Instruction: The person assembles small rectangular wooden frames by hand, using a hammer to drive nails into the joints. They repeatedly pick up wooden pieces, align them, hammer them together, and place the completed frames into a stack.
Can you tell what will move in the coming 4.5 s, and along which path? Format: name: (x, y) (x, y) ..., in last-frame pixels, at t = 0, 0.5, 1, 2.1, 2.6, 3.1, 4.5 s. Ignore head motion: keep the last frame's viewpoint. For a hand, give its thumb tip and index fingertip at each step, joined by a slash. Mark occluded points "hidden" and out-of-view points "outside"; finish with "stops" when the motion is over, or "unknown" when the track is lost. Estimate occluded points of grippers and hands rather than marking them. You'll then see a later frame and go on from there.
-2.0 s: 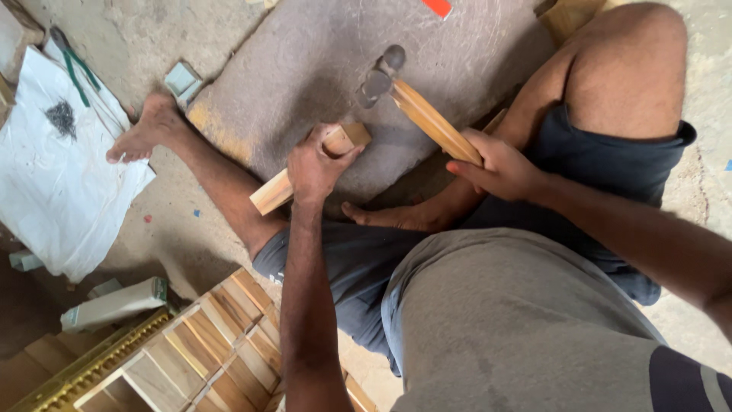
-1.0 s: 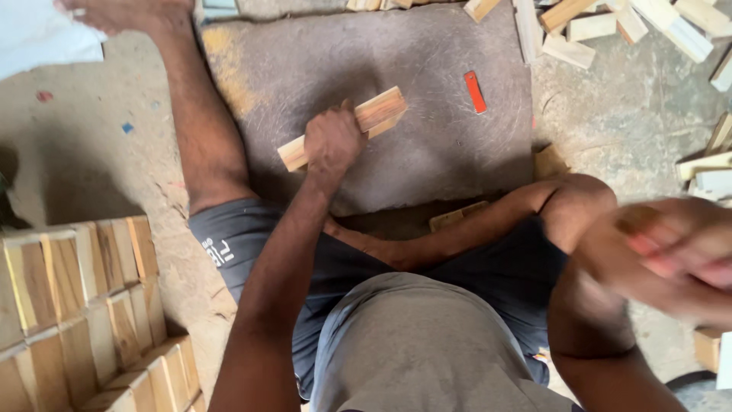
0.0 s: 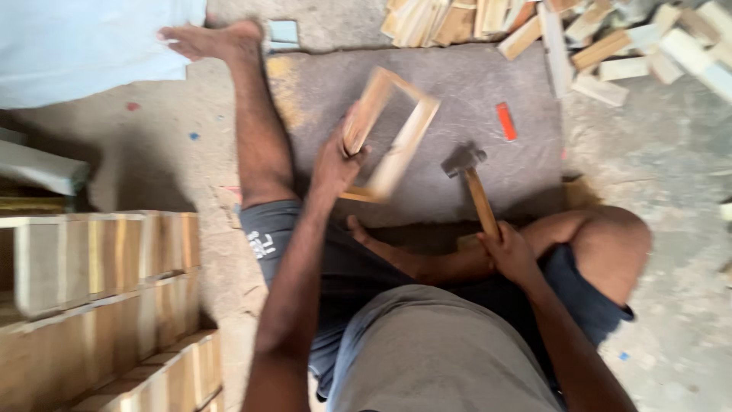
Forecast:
wooden-handled hammer: (477, 195) (454, 210) stops
rectangular wooden frame: (387, 135) (411, 145) outside outside stops
left hand: (369, 140)/(354, 90) (389, 175)/(354, 136) (7, 201)/outside (280, 219)/(270, 200) (236, 206)/(207, 198) (239, 22)/(154, 38) (249, 15)/(160, 23)
right hand: (484, 213)/(489, 207) (439, 218)/(435, 195) (466, 192)/(466, 178) (455, 212)/(449, 193) (451, 226)/(444, 209) (447, 238)/(441, 218) (448, 241)/(445, 222)

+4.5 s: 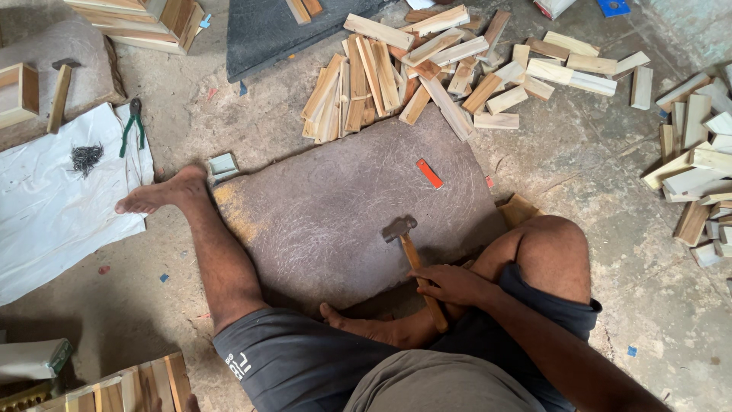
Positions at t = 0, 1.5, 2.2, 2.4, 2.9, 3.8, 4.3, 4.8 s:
long pale notched wooden slat: (446, 108) (446, 108) (435, 228) (432, 266) (298, 277) (298, 264) stops
short brown wooden slat: (482, 94) (482, 94) (482, 94) (482, 94) (482, 94) (495, 137) (492, 147) (393, 209)
left hand: (190, 164)/(116, 193) (256, 327)/(222, 320) (293, 261)/(267, 247) (409, 286)/(397, 240) (259, 266)/(280, 255) unknown
right hand: (418, 291)/(411, 274) (452, 153)/(461, 133) (429, 245)/(421, 218) (440, 274)/(417, 244) (484, 172)/(481, 162) (490, 157)/(493, 129) (512, 149)/(462, 149) (412, 199)/(392, 205)

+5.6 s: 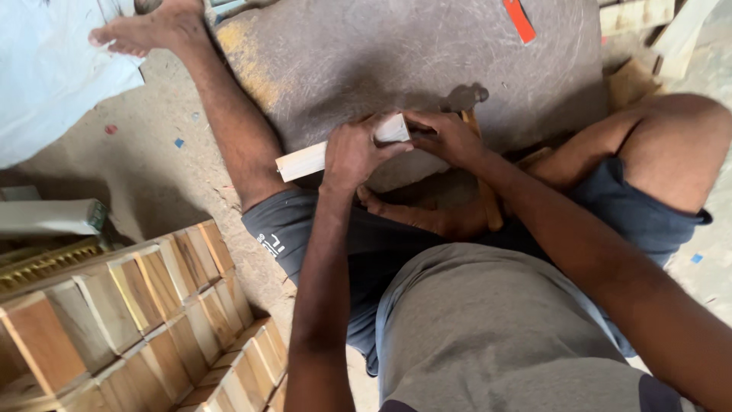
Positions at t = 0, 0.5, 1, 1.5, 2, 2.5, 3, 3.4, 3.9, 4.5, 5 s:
wooden-handled hammer: (477, 149) (477, 149) (482, 131) (481, 128) (496, 154) (506, 188) stops
long pale notched wooden slat: (341, 149) (348, 143) (344, 150) (347, 159) (326, 164) (373, 143) (375, 164) (375, 164) (375, 164) (375, 164) (368, 158)
short brown wooden slat: (406, 130) (419, 121) (412, 129) (404, 141) (364, 104) (322, 107) (324, 133) stops
short pale wooden slat: (636, 15) (636, 15) (636, 15) (636, 15) (636, 15) (636, 15) (643, 32) (650, 48) outside outside (612, 29)
left hand: (411, 146)/(393, 105) (413, 138)/(400, 107) (408, 141)/(396, 112) (411, 142)/(399, 114) (360, 119)/(337, 111) (322, 135)/(312, 138) (568, 245)/(577, 209) (181, 44)/(50, 101) outside/(117, 61) (320, 114)/(273, 107) (383, 157)/(377, 135)
right hand: (410, 143)/(401, 109) (412, 141)/(407, 105) (486, 173)/(493, 153) (508, 165)/(515, 154) (510, 185)/(518, 177) (624, 36)/(628, 12) (632, 41)/(656, 8) (649, 39)/outside (675, 0)/outside outside (599, 50)/(618, 15)

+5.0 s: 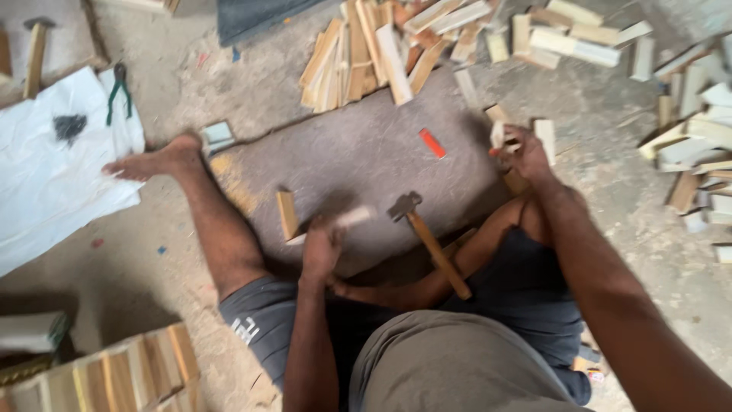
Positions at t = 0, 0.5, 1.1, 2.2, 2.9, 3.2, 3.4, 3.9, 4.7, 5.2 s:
wooden-handled hammer: (431, 245) (431, 245) (431, 245) (469, 185) (538, 218) (459, 199) (442, 237) (422, 252) stops
long pale notched wooden slat: (332, 225) (279, 196) (335, 201) (332, 208) (334, 216) (328, 209) (342, 192) (344, 205) (329, 211) (329, 211)
short brown wooden slat: (287, 214) (337, 225) hidden hidden hidden hidden (381, 175) (385, 176) (369, 180) (369, 180)
short pale wooden slat: (499, 137) (382, 194) (385, 184) hidden hidden hidden (309, 192) (296, 224) (278, 229) (278, 229)
long white notched wooden slat: (393, 64) (393, 64) (393, 64) (393, 64) (393, 64) (393, 64) (393, 64) (400, 39) (444, 147) (430, 145)
left hand: (344, 226)/(339, 208) (270, 158)/(261, 132) (382, 203)/(374, 173) (387, 203)/(375, 180) (387, 206)/(367, 159) (383, 212)/(370, 180) (317, 212)/(295, 195) (313, 239)/(304, 220) (196, 121)/(149, 145) (165, 93)/(86, 133)
right hand: (494, 150)/(501, 129) (384, 212)/(380, 180) (377, 206)/(371, 176) (465, 222)/(469, 200) (476, 232)/(473, 223) (473, 244)/(474, 240) (460, 260)/(467, 256) (410, 90)/(427, 67) (513, 154)/(500, 147) (488, 161)/(478, 157)

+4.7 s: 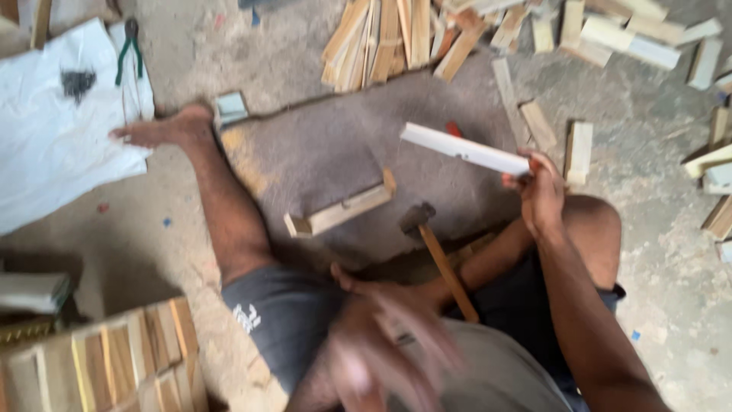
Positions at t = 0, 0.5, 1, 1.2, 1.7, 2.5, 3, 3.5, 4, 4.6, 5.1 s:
wooden-handled hammer: (440, 261) (440, 261) (440, 261) (440, 261) (440, 261) (440, 261) (440, 261) (437, 247) (480, 184) (582, 179) (456, 201)
long pale notched wooden slat: (347, 209) (347, 209) (347, 209) (347, 209) (347, 209) (339, 203) (345, 201) (344, 199) (338, 197) (342, 195) (335, 196)
short brown wooden slat: (389, 181) (389, 181) (389, 181) (389, 181) (389, 181) (383, 172) (391, 170) (388, 172) (387, 170) (391, 163) hidden
short pale wooden slat: (296, 225) (296, 225) (296, 225) (296, 225) (296, 225) (280, 223) (278, 221) (281, 223) (293, 220) (303, 216) (295, 220)
long white notched wooden slat: (467, 150) (458, 149) (458, 154) (458, 153) (456, 157) (342, 184) (365, 173) (360, 176) (341, 177) (328, 179) (321, 181)
left hand: (215, 117)/(167, 140) (183, 86)/(104, 126) (171, 94)/(81, 131) (169, 72)/(86, 134) (285, 148)/(184, 148) (377, 180)/(364, 150) (386, 179)/(375, 152) (384, 179)/(375, 152) (391, 180)/(379, 154) (397, 180)/(378, 141) (400, 173)/(387, 145)
right hand: (537, 159)/(524, 150) (510, 164)/(498, 160) (506, 160)/(495, 157) (507, 161)/(495, 158) (505, 170)/(494, 160) (448, 224)/(446, 209) (434, 240)/(430, 224) (424, 259)/(436, 242) (472, 219)/(483, 200) (522, 211)/(510, 184) (472, 234)/(473, 232)

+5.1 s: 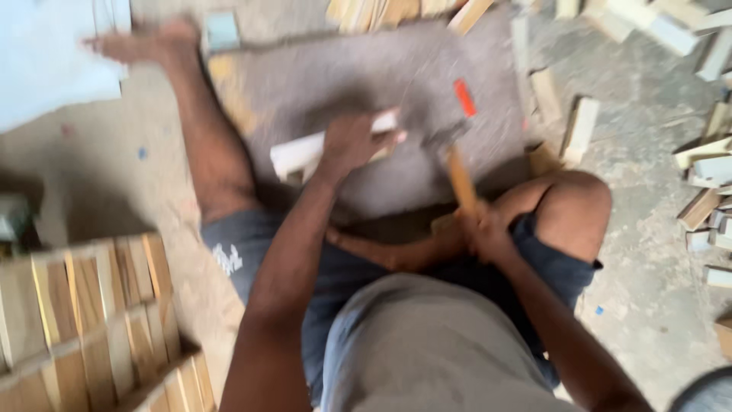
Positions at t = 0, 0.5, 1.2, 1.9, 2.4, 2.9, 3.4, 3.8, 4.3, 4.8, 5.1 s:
wooden-handled hammer: (460, 181) (443, 200) (457, 187) (460, 172) (486, 155) (484, 154) (454, 149) (439, 191) (425, 233) stops
long pale notched wooden slat: (337, 158) (324, 166) (336, 163) (337, 165) (342, 161) (331, 169) (332, 163) (333, 172) (378, 172) outside outside
short brown wooden slat: hidden hidden hidden hidden hidden hidden hidden hidden (368, 259) outside outside
short pale wooden slat: (291, 176) (330, 167) (384, 155) (371, 155) (370, 150) (368, 156) (381, 150) (354, 134) (310, 109) outside outside
long white notched wooden slat: (333, 142) (326, 160) (334, 152) (340, 153) (342, 153) (329, 160) (330, 153) (330, 168) (291, 207) outside outside
left hand: (409, 144)/(399, 112) (267, 155)/(262, 137) (386, 168)/(381, 134) (387, 160)/(382, 132) (389, 157)/(382, 133) (377, 166)/(376, 132) (386, 166)/(373, 92) (397, 164)/(397, 147) (303, 220)/(245, 188) outside outside
right hand: (468, 216)/(470, 214) (442, 222)/(447, 224) (450, 223)/(452, 228) (446, 214)/(444, 216) (457, 201)/(456, 195) (464, 193)/(464, 176) (462, 196)/(469, 187) (446, 224)/(456, 207) (388, 239)/(388, 190) (406, 238)/(393, 215) (411, 236)/(400, 215)

